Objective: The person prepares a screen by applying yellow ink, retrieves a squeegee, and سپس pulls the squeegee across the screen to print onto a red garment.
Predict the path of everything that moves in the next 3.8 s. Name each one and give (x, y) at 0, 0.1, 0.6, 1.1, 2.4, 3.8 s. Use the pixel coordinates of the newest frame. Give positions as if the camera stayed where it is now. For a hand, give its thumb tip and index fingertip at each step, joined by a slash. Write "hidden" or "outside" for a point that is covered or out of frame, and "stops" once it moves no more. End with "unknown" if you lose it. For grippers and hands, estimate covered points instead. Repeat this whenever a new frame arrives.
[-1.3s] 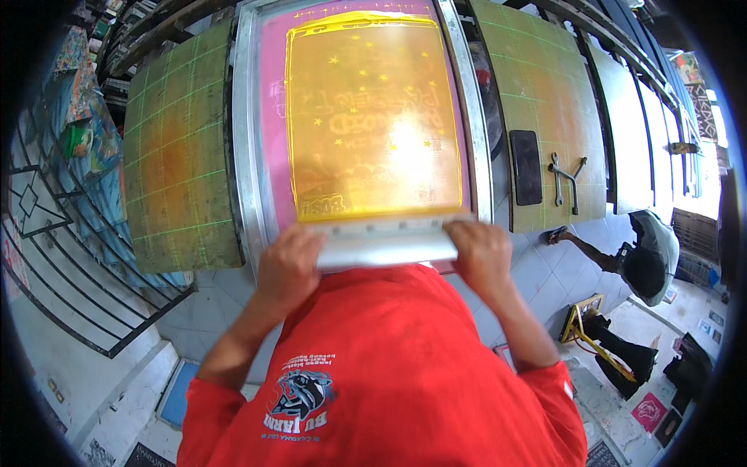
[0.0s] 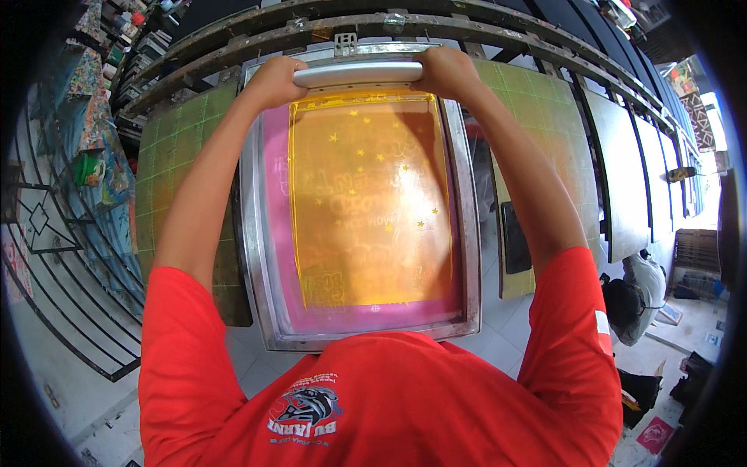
aluminum squeegee with yellow blade: (358, 77) (364, 81) (384, 313) (382, 321) (188, 295) (176, 267)
aluminum-framed pink and yellow printing screen: (362, 193) (362, 193) (362, 193) (362, 193) (173, 196) (179, 180)
left hand: (303, 92)/(306, 81) (305, 92)/(308, 81) (319, 320)/(330, 303) (346, 345)/(326, 314) (115, 286)/(123, 281) (122, 248)/(127, 242)
right hand: (417, 86)/(419, 70) (421, 90)/(424, 73) (448, 309)/(445, 300) (423, 335)/(444, 307) (241, 291)/(251, 286) (201, 296)/(230, 275)

